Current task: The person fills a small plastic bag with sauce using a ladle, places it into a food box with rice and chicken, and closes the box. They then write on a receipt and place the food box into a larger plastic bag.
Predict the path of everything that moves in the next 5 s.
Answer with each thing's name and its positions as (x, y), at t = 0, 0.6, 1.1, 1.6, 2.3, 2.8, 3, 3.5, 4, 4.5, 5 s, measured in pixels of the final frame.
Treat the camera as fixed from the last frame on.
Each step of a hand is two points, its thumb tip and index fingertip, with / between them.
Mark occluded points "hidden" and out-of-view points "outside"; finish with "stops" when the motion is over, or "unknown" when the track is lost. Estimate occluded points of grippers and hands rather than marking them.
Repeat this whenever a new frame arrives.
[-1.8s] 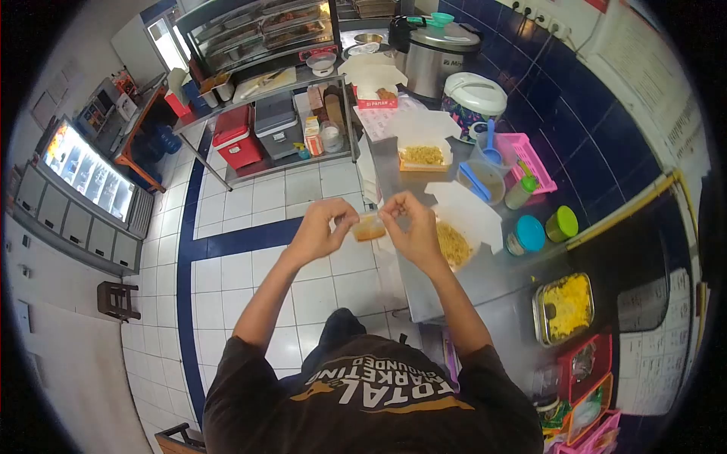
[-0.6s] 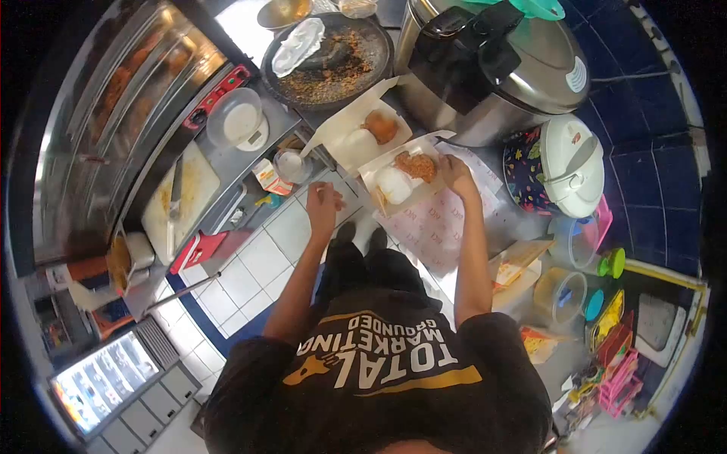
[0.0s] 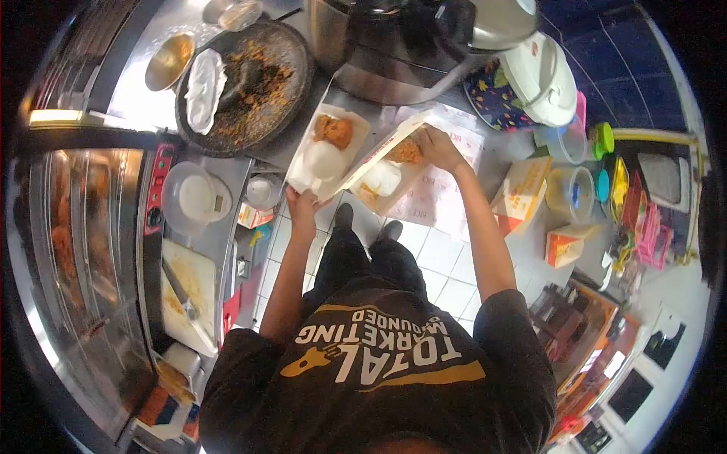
paper food box with rice and chicken: (389, 170) (479, 280) (561, 356) (606, 318) (617, 292) stops
paper food box with rice and chicken: (327, 151) (326, 209) (559, 315) (595, 270) (604, 256) stops
small plastic sauce bag: (366, 192) (414, 281) (538, 338) (592, 307) (612, 290) (627, 291) (623, 287) (623, 287) hidden hidden hidden
left hand: (311, 190)/(304, 176) (280, 249)/(274, 224) (530, 330)/(538, 307) (584, 280)/(586, 268) (612, 294)/(612, 292) (627, 294)/(627, 293) (628, 291)/(629, 290) (621, 290)/(622, 287) (631, 293)/(633, 290) (632, 274)/(631, 272) (625, 248)/(624, 244)
right hand: (418, 131)/(416, 132) (503, 242)/(490, 246) (572, 346)/(565, 344) (609, 319)/(604, 317) (617, 283)/(613, 281) (619, 285)/(615, 284) (619, 287)/(617, 285) (619, 287)/(618, 286) (637, 276)/(637, 273) (632, 252)/(634, 247) (628, 253)/(630, 248)

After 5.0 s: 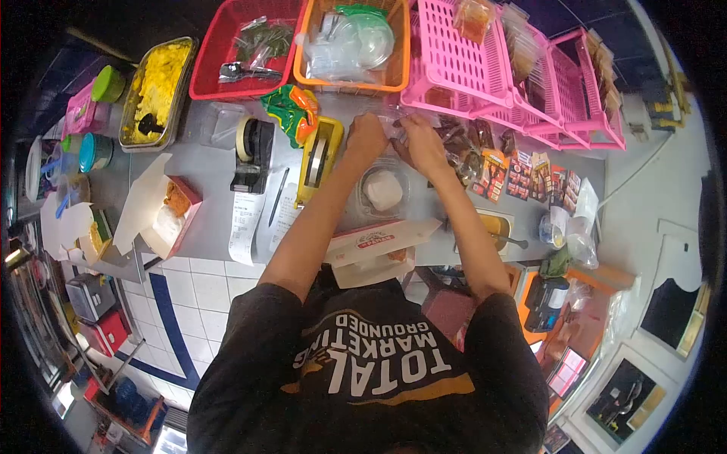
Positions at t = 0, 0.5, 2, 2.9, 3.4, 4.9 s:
small plastic sauce bag: (387, 127) (381, 127) (470, 304) (509, 274) (524, 273) (483, 289)
clear pack of plastic bags with label: (398, 133) hidden (409, 147) stops
left hand: (380, 134)/(375, 128) (368, 108)/(364, 109) (469, 300)/(462, 304) (490, 292)/(503, 280) (506, 292)/(522, 286) (486, 292)/(506, 275)
right hand: (397, 141)/(400, 125) (393, 120)/(395, 110) (477, 302)/(473, 294) (508, 286)/(517, 283) (528, 283)/(535, 276) (479, 271)/(469, 260)

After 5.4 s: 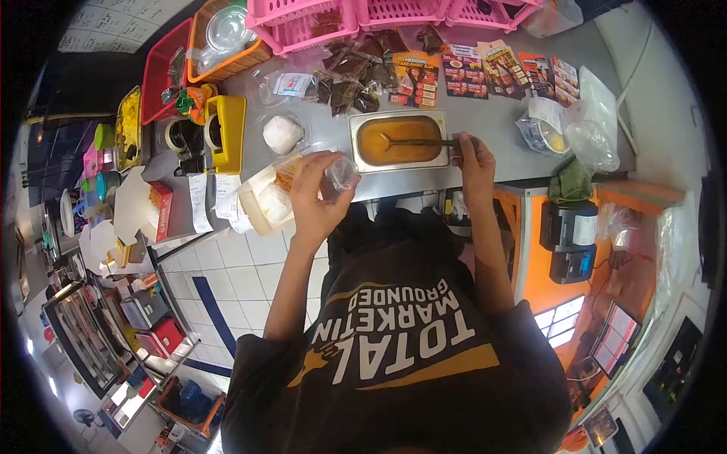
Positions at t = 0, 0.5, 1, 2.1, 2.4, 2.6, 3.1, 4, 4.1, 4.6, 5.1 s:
small plastic sauce bag: (340, 174) (344, 167) (369, 143) (382, 138) (384, 135) (386, 138) (378, 148) (206, 315) (206, 313) (177, 284) (150, 248)
black long-handled ladle: (416, 142) (425, 142) (449, 127) (459, 135) (454, 141) (464, 138) (442, 125) (442, 125) (442, 125) (442, 125) hidden
left hand: (354, 179)/(341, 155) (360, 171)/(347, 151) (381, 150)/(369, 127) (393, 139)/(379, 120) (396, 137)/(381, 116) (397, 139)/(385, 119) (388, 146)/(375, 127) (198, 321)/(200, 312) (204, 315)/(209, 310) (173, 286)/(174, 285) (145, 252)/(142, 254)
right hand: (463, 135)/(454, 136) (482, 142)/(471, 145) (526, 136)/(511, 134) (526, 159)/(514, 148) (515, 180)/(506, 168) (537, 173)/(525, 162) (463, 139)/(478, 127) (206, 310)/(207, 307) (204, 311)/(206, 308) (176, 279)/(181, 277) (155, 244)/(157, 236)

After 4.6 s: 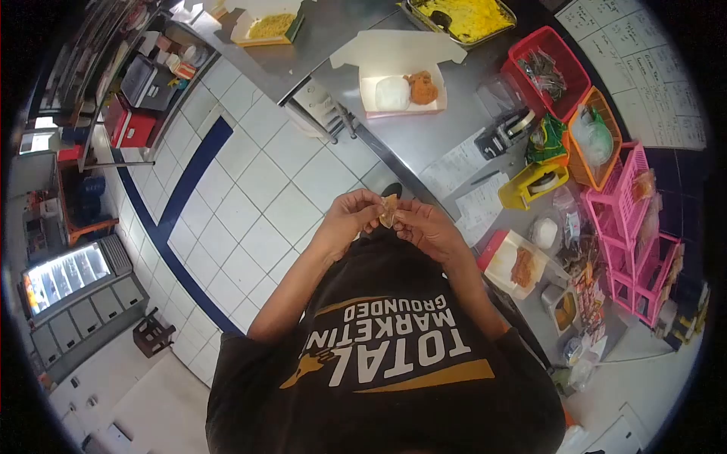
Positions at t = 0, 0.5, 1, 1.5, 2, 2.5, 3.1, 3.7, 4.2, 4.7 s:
small plastic sauce bag: (387, 211) (414, 142) (438, 92) (434, 75) (436, 83) (433, 89) (430, 90) (438, 100) (433, 103) (407, 105)
left hand: (381, 208)/(382, 207) (406, 133)/(402, 129) (430, 91)/(436, 80) (422, 73)/(429, 64) (428, 78)/(432, 74) (426, 84)/(433, 81) (420, 90)/(424, 87) (424, 100)/(425, 97) (418, 101)/(416, 100) (378, 74)/(389, 66)
right hand: (400, 210)/(394, 208) (422, 147)/(431, 144) (449, 91)/(454, 86) (454, 79)/(458, 73) (441, 86)/(446, 80) (441, 93)/(445, 86) (441, 93)/(446, 86) (446, 101)/(450, 95) (444, 98)/(449, 99) (449, 97)/(469, 101)

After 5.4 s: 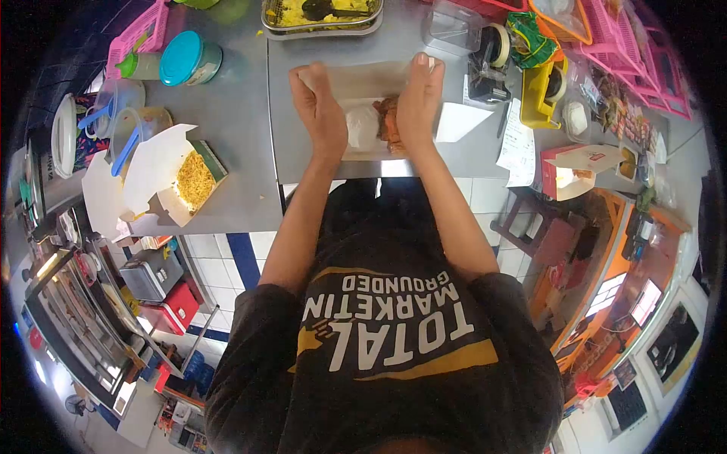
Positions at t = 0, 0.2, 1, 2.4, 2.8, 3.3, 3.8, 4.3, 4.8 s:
left hand: (312, 69)/(326, 69) (323, 66)/(327, 67) (364, 128)/(368, 109) (402, 144)/(398, 140) (395, 147)/(397, 140) (380, 144)/(382, 138) (330, 134)/(342, 117) (325, 127)/(316, 102) (313, 114)/(318, 110)
right hand: (420, 61)/(411, 57) (417, 72)/(410, 67) (438, 126)/(439, 114) (415, 149)/(416, 140) (417, 150)/(417, 141) (420, 149)/(415, 141) (438, 132)/(438, 127) (418, 126)/(421, 103) (428, 116)/(420, 114)

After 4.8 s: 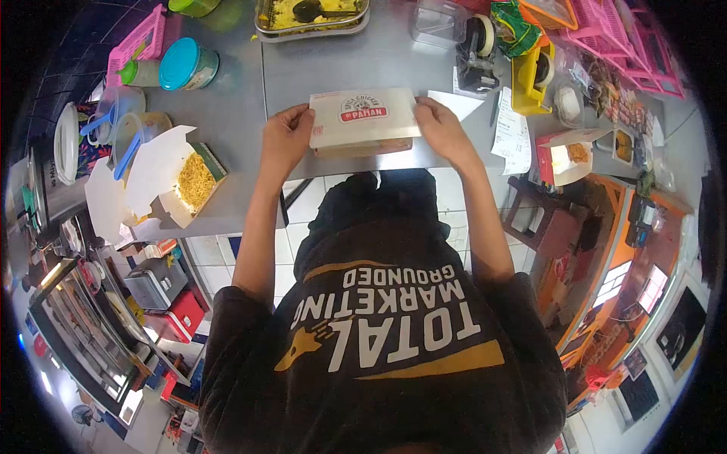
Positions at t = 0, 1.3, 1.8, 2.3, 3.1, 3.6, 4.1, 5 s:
paper food box with rice and chicken: (362, 119) (364, 122) (366, 120) (372, 107) (381, 98) (387, 93) (389, 93) (392, 91)
left hand: (307, 110)/(312, 107) (343, 150)/(362, 101) (346, 153)/(370, 116) (365, 141)/(391, 111) (377, 128)/(400, 99) (387, 125)/(405, 94) (391, 123)/(408, 90) (392, 123)/(407, 90)
right hand: (418, 106)/(411, 106) (385, 150)/(406, 129) (408, 146)/(412, 126) (501, 113)/(503, 116) (496, 81)/(488, 82) (483, 99)/(479, 104) (482, 99)/(482, 102) (400, 127)/(401, 126)

